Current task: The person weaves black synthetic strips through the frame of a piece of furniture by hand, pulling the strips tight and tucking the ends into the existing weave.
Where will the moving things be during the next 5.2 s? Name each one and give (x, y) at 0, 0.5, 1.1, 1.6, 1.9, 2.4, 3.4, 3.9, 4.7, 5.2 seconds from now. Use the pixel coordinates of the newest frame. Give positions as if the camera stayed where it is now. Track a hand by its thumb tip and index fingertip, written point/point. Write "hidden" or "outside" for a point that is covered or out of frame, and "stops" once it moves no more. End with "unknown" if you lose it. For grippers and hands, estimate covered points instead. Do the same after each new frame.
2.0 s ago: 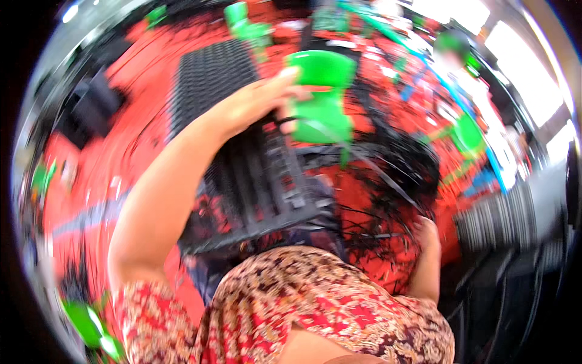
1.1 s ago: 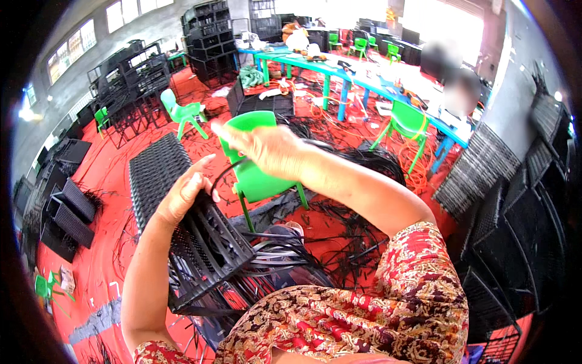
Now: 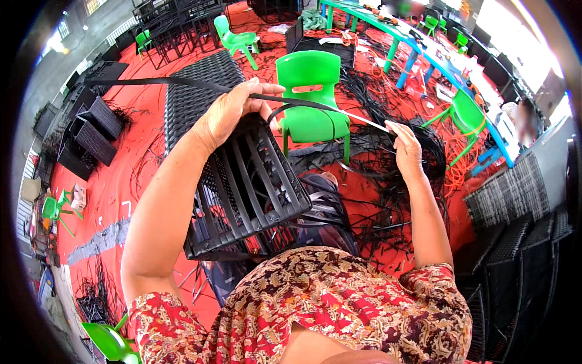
black woven furniture frame: (227, 155) (233, 155) (221, 155) (230, 147) (230, 146) (237, 147) (225, 156) (220, 154) (226, 158) (218, 163)
long black synthetic strip: (314, 105) (252, 88) (314, 96) (307, 117) (293, 125) (296, 131) (247, 133) (248, 136) (242, 135) (228, 146)
left hand: (260, 82)/(281, 95) (285, 86)/(299, 107) (256, 101)/(252, 106) (251, 150)/(249, 148) (254, 146)/(251, 140) (265, 148)/(260, 140) (231, 142)/(233, 140) (236, 155)/(235, 149) (238, 150)/(237, 152) (220, 167)/(214, 164)
right hand: (400, 140)/(389, 124) (276, 66)/(266, 39) (329, 92)/(343, 110) (326, 104)/(345, 116) (311, 110)/(332, 120) (311, 117)/(328, 124) (247, 131)/(256, 132) (237, 140)/(259, 136) (238, 135)/(255, 126) (231, 139)/(245, 146)

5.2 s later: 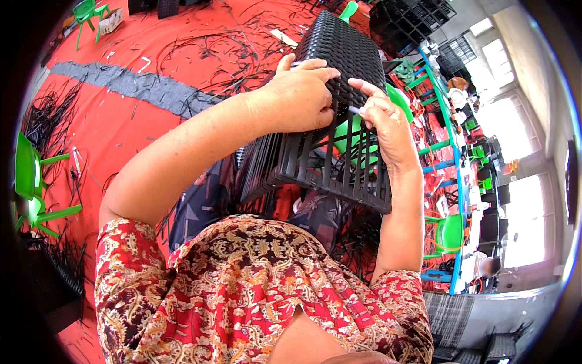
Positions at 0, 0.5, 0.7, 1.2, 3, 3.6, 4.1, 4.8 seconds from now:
long black synthetic strip: (355, 110) (344, 101) (328, 91) (335, 102) (313, 87) (301, 73) (264, 118) (326, 112)
left hand: (328, 115)/(320, 107) (332, 93)/(331, 97) (317, 79)/(319, 85) (304, 103)/(305, 93) (284, 82)/(282, 81) (283, 80)/(291, 78) (127, 129)/(119, 125) (212, 66)/(204, 79)
right hand: (363, 110)/(366, 124) (349, 101)/(351, 99) (339, 91)/(335, 92) (344, 92)/(351, 106) (333, 87)/(333, 81) (327, 72)/(330, 89) (430, 132)/(428, 124) (390, 171)/(395, 167)

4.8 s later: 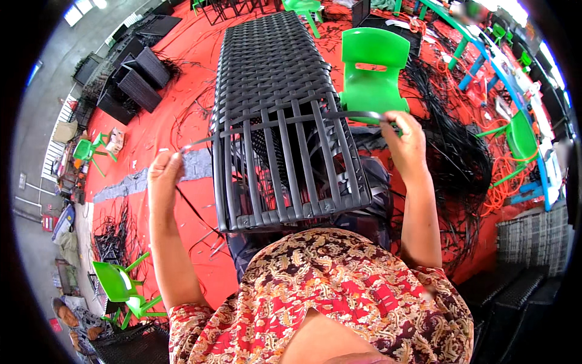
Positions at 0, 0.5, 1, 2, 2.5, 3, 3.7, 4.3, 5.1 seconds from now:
black woven furniture frame: (280, 118) (280, 118) (280, 118) (256, 119) (270, 117) (268, 121) (278, 121) (293, 92) (286, 95)
long black synthetic strip: (268, 125) (255, 121) (258, 121) (285, 99) (289, 103) (283, 105) hidden hidden hidden
left hand: (175, 155)/(178, 166) (145, 192)/(144, 194) (200, 145)/(200, 149) (280, 103)/(293, 73) (278, 118)/(294, 89) (269, 116)/(284, 92) (306, 111)/(321, 92) (369, 67)/(365, 57) (363, 78)/(359, 69)
right hand: (381, 126)/(383, 118) (340, 92)/(339, 87) (336, 90)/(328, 79) (298, 91)/(294, 78) (307, 110)/(289, 111) (294, 115)/(290, 124) (329, 87)/(320, 90) (350, 82)/(344, 78) (332, 95)/(322, 84)

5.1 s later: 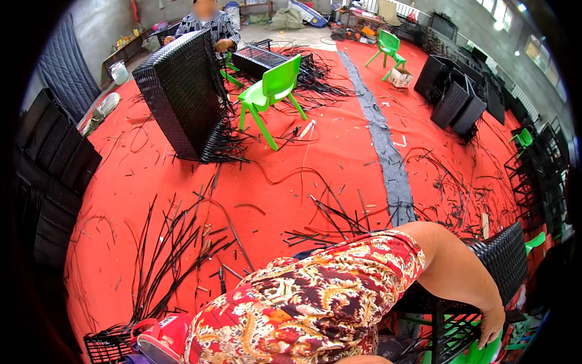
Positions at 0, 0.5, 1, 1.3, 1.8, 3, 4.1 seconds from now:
black woven furniture frame: (471, 289) (470, 291) (471, 293) (470, 293) (472, 294) (469, 299) (470, 306)
long black synthetic strip: hidden hidden hidden hidden (487, 334) hidden (461, 349)
left hand: (475, 350)/(480, 343) (473, 354)/(475, 347) (481, 359)/(477, 353) (493, 348)/(490, 346) (503, 331)/(501, 334) (486, 345)/(483, 342) (467, 328)/(471, 326)
right hand: (475, 337)/(482, 327) (474, 334)/(481, 322) (474, 340)/(480, 327) (476, 355)/(483, 340) outside (499, 358)/(508, 346) (468, 358)/outside

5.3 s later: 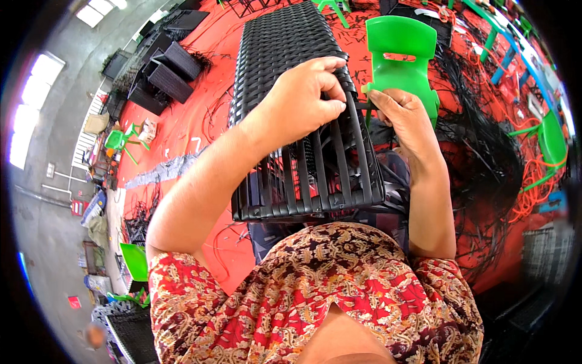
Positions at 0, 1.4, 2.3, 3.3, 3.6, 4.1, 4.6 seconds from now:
black woven furniture frame: (296, 109) (313, 107) (300, 108) (281, 117) (285, 114) (295, 111) (278, 124)
long black synthetic strip: (364, 106) (357, 96) (321, 95) (290, 111) (289, 108) (298, 106) (270, 104)
left hand: (342, 107)/(339, 100) (336, 109)/(335, 102) (311, 117)/(306, 111) (266, 123)/(263, 118) (266, 122)/(266, 108) (288, 116)/(287, 109) (264, 101)/(266, 100)
right hand: (371, 93)/(379, 113) (360, 82)/(374, 90) (324, 93)/(339, 97) (295, 103)/(314, 110) (295, 105)/(307, 109) (298, 105)/(305, 108) (277, 105)/(276, 101)

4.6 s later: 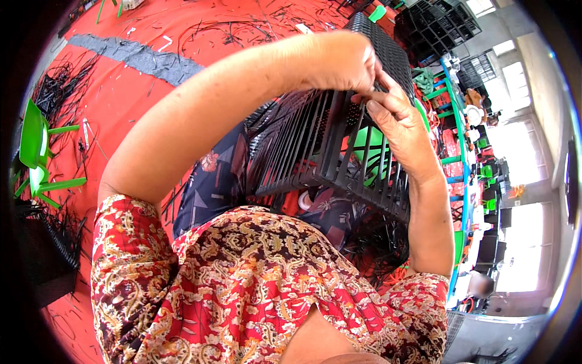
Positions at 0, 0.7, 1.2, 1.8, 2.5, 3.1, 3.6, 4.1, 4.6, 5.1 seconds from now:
black woven furniture frame: (344, 114) (351, 120) (357, 124) (393, 131) (380, 99) (390, 105) (380, 119) (386, 112) stops
long black synthetic strip: (362, 98) (379, 117) (383, 131) (340, 105) (329, 86) (320, 72) (334, 109) (326, 92) (335, 94) (362, 101)
left hand: (367, 95)/(358, 91) (360, 123)/(366, 117) (373, 135)/(377, 132) (334, 104)/(331, 108) (197, 96)/(203, 82) (312, 83)/(313, 79) (190, 106)/(187, 109) (196, 118)/(196, 101) (220, 72)/(220, 69) (244, 95)/(247, 80)
right hand: (369, 106)/(364, 100) (393, 114)/(399, 135) (390, 130)/(399, 142) (352, 108)/(371, 118) (385, 147)/(390, 135) (420, 156)/(422, 145) (408, 167)/(414, 158) (401, 136)/(408, 123) (398, 142)/(404, 134) (411, 146)/(408, 142)

